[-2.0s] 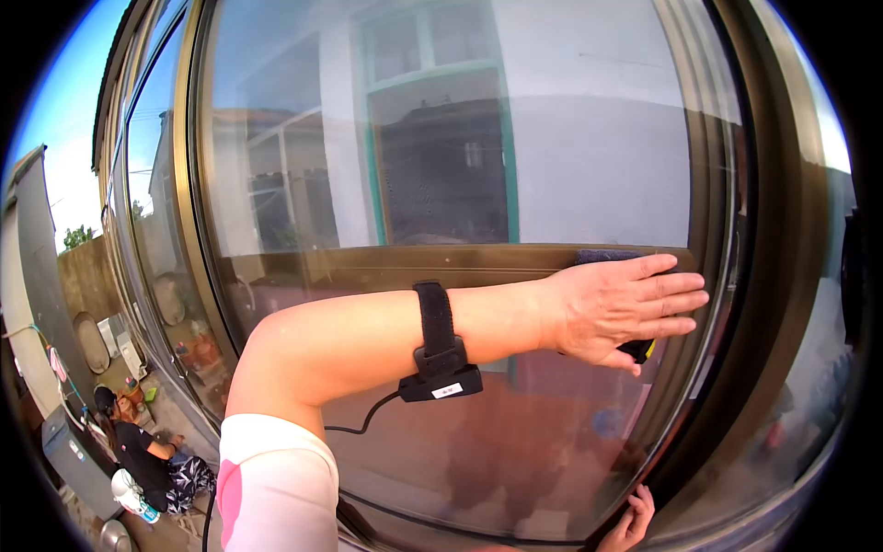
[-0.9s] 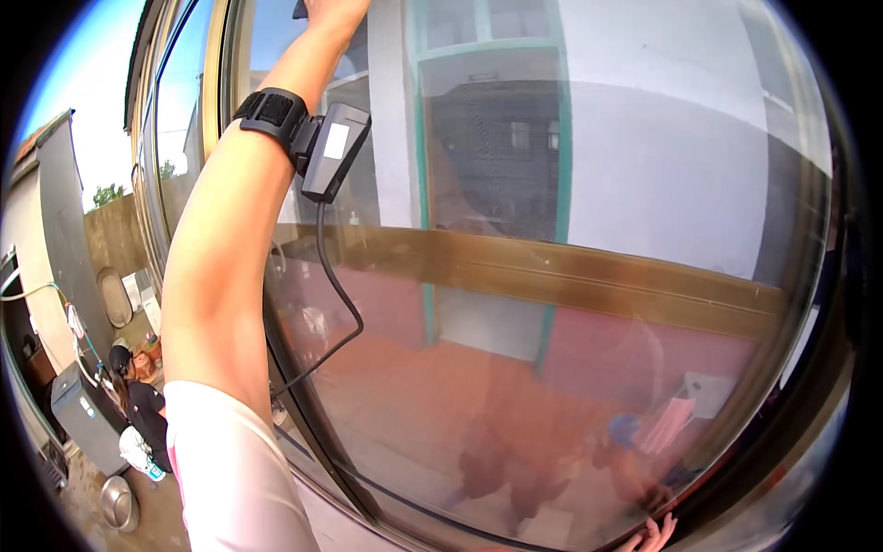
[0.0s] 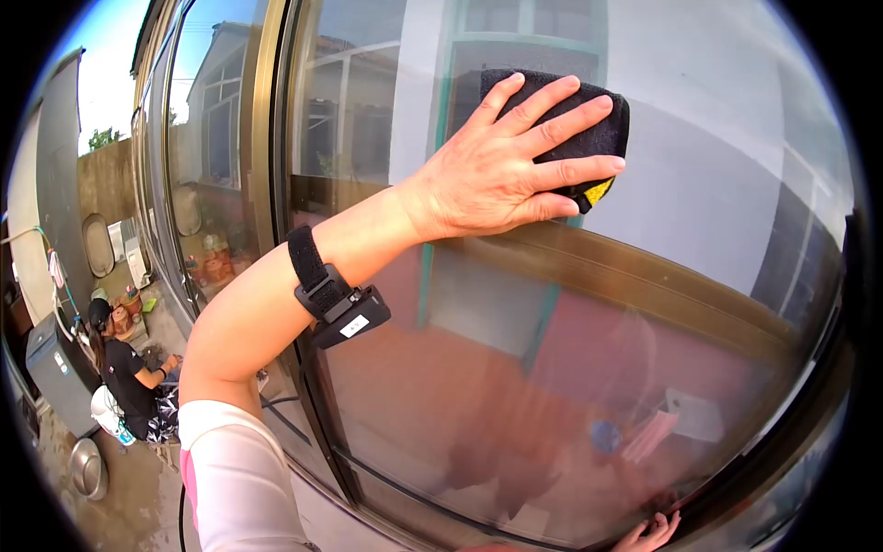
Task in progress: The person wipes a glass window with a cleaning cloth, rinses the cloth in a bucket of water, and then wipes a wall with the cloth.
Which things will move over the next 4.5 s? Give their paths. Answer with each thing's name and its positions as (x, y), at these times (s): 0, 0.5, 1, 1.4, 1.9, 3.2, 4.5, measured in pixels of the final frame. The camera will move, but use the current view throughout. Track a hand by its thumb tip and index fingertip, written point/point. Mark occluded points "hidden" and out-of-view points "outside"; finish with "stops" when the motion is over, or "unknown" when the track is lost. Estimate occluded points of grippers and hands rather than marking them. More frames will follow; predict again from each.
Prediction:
black and yellow cleaning cloth: (566, 135) (316, 136) (333, 394) (370, 167) (366, 371) (425, 443) (461, 377)
left hand: (582, 202)/(615, 157) (330, 160)/(326, 120) (347, 403)/(328, 383) (388, 191)/(385, 146) (384, 395)/(383, 370) (421, 458)/(445, 460) (458, 408)/(488, 393)
right hand: (655, 517)/(663, 514) (636, 518)/(660, 511) (628, 511)/(654, 509) (625, 513)/(653, 507) (618, 513)/(647, 506) outside/(613, 544) outside

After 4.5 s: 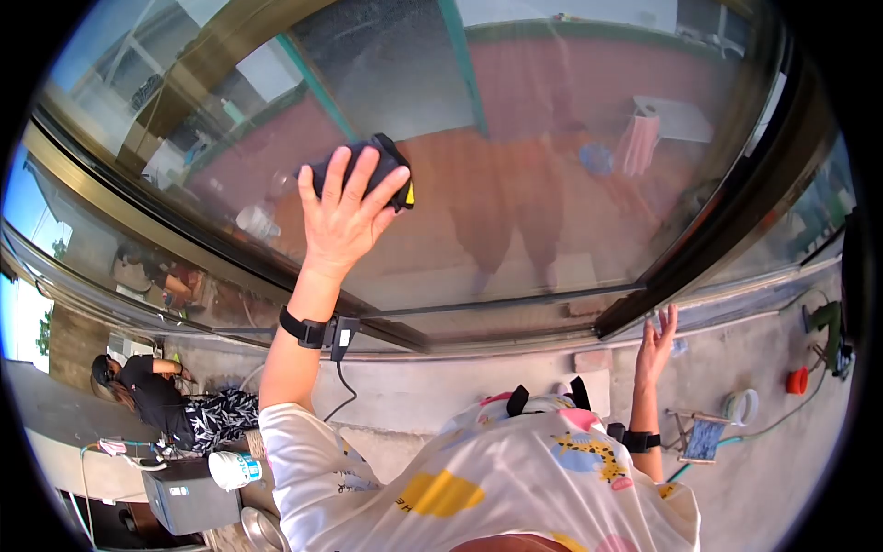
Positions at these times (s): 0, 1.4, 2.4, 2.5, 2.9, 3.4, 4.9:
black and yellow cleaning cloth: (366, 172) hidden (326, 85) (353, 150) (365, 191) (354, 164) (611, 233)
right hand: (652, 321)/(674, 304) (679, 290)/(688, 276) (670, 323)/(673, 308) (663, 322)/(666, 306) (637, 316)/(637, 298) (636, 323)/(635, 305) (659, 359)/(661, 345)

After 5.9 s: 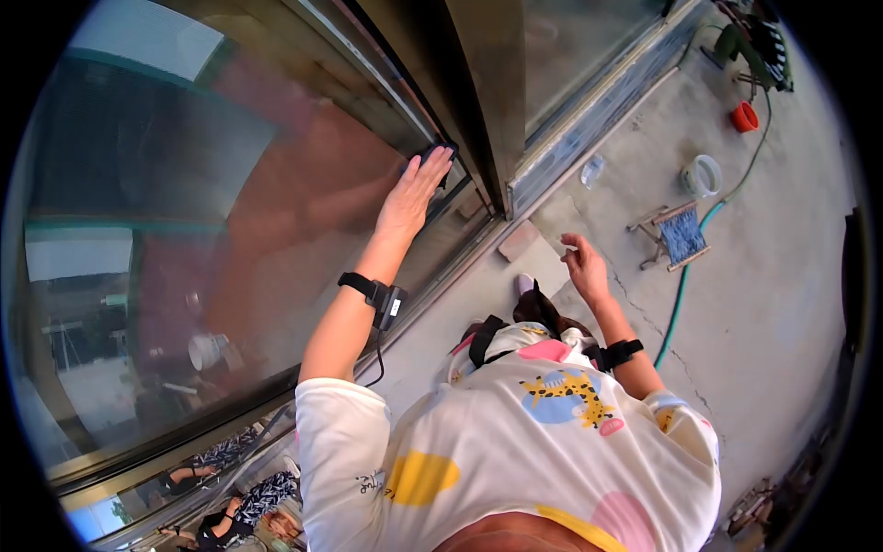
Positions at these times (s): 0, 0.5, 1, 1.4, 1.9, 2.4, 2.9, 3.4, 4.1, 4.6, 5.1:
black and yellow cleaning cloth: (437, 163) (422, 218) (162, 298) (206, 412) (267, 394) (285, 369) (304, 347) (327, 320) (148, 328) (368, 270) (351, 335)
left hand: (432, 192)/(451, 159) (428, 230)/(443, 206) (184, 304)/(139, 300) (203, 406)/(201, 419) (262, 395)/(269, 391) (275, 371)/(294, 366) (133, 363)/(106, 390) (328, 330)/(336, 313) (176, 307)/(130, 311) (360, 288)/(378, 267) (351, 346)/(349, 334)
right hand: (570, 254)/(568, 241) (593, 264)/(589, 252) (501, 242)/(494, 237) (481, 274)/(474, 270) (477, 299)/(472, 296) (479, 290)/(474, 288) (479, 267)/(471, 266) (490, 282)/(485, 280) (484, 271)/(479, 268) (517, 280)/(513, 276) (517, 283)/(512, 279)

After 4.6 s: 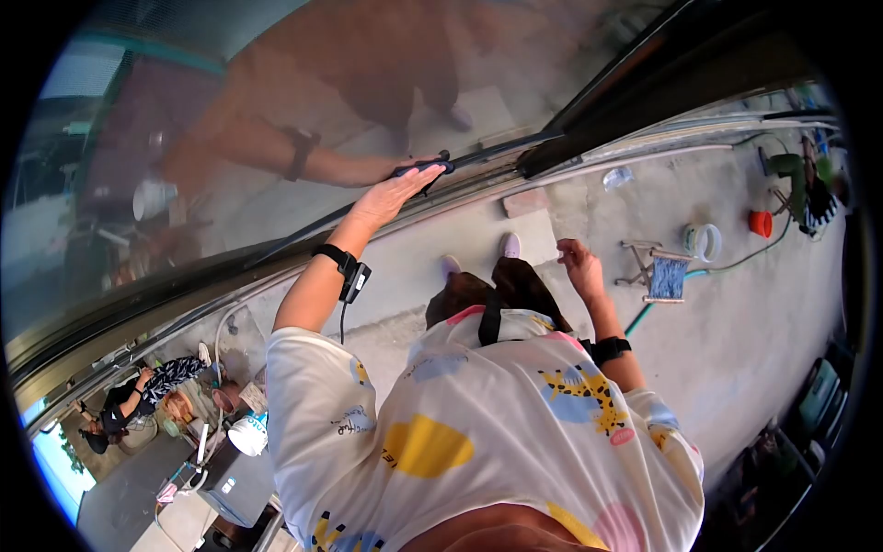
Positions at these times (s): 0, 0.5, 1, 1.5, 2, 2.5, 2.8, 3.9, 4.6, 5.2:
black and yellow cleaning cloth: (425, 170) (352, 233) (538, 195) (685, 36) (772, 82) (591, 126) (590, 136) (383, 197) (542, 144) (337, 225)
left hand: (403, 185)/(440, 171) (348, 246)/(349, 230) (531, 254)/(543, 211) unknown
right hand: (567, 252)/(563, 247) (565, 255)/(560, 248) (544, 187)/(523, 192) (663, 36)/(711, 25) (746, 67)/(785, 73) (584, 130)/(607, 110) (577, 139)/(599, 130) (384, 189)/(403, 186) (562, 129)/(557, 137) (347, 210)/(353, 213)

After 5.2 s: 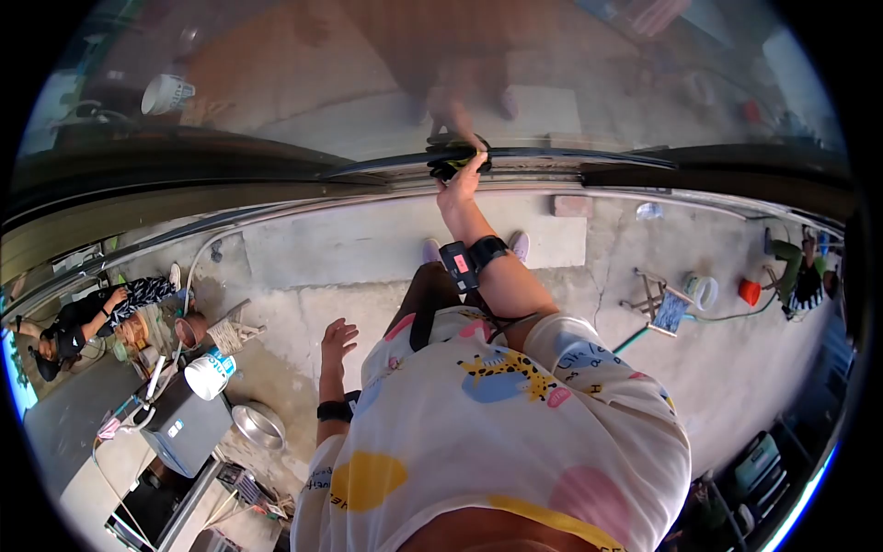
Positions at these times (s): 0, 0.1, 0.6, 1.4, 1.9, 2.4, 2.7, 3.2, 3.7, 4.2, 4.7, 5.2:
black and yellow cleaning cloth: (458, 164) (417, 169) (335, 195) (303, 203) (91, 273) (165, 226) (202, 209) (170, 223) (337, 209) (330, 208) (352, 177) (518, 167)
left hand: (344, 327)/(345, 320) (331, 334)/(331, 328) (329, 361)/(330, 356) (329, 343)/(330, 336) (91, 326)/(83, 268) unknown
right hand: (490, 152)/(472, 159) (447, 155)/(435, 167) (326, 179)/(330, 180) (315, 225)/(309, 184) (117, 299)/(70, 244) unknown

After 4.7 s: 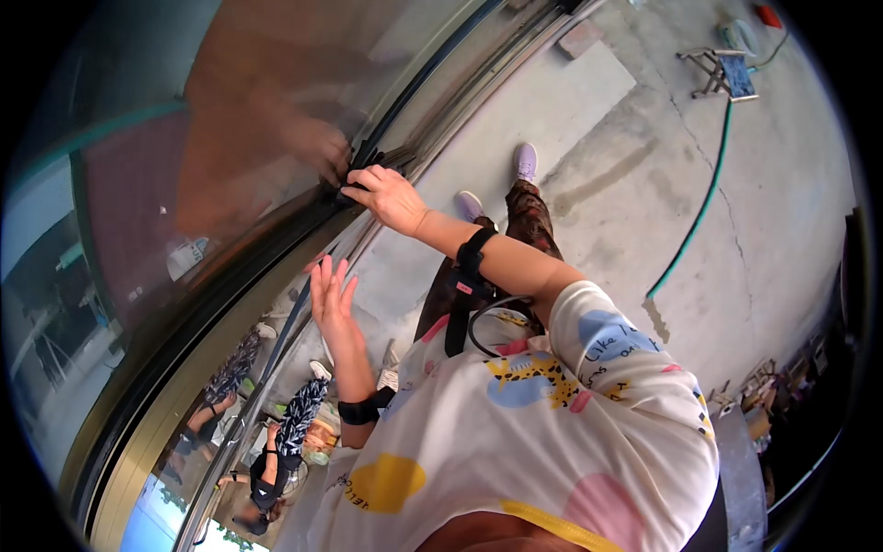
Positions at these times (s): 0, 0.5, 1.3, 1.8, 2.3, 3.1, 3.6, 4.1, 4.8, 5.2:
black and yellow cleaning cloth: (362, 179) (498, 32) (376, 181) (374, 190) (376, 194) (390, 189) (388, 188) (389, 195) (417, 166) (381, 189)
left hand: (333, 278)/(317, 264) (333, 279)/(319, 264) (331, 278)/(323, 262) (333, 280)/(323, 261) (334, 280)/(324, 260) (333, 281)/(323, 259) (335, 282)/(323, 260) (436, 266)/(419, 259) (472, 242)/(454, 227) (473, 241)/(457, 227)
right hand: (369, 201)/(351, 189) (506, 33)/(509, 16) (392, 197)/(382, 177) (389, 202)/(376, 184) (381, 201)/(370, 188) (397, 205)/(387, 184) (394, 195)/(385, 177) (402, 205)/(386, 183) (418, 172)/(415, 161) (399, 190)/(384, 180)

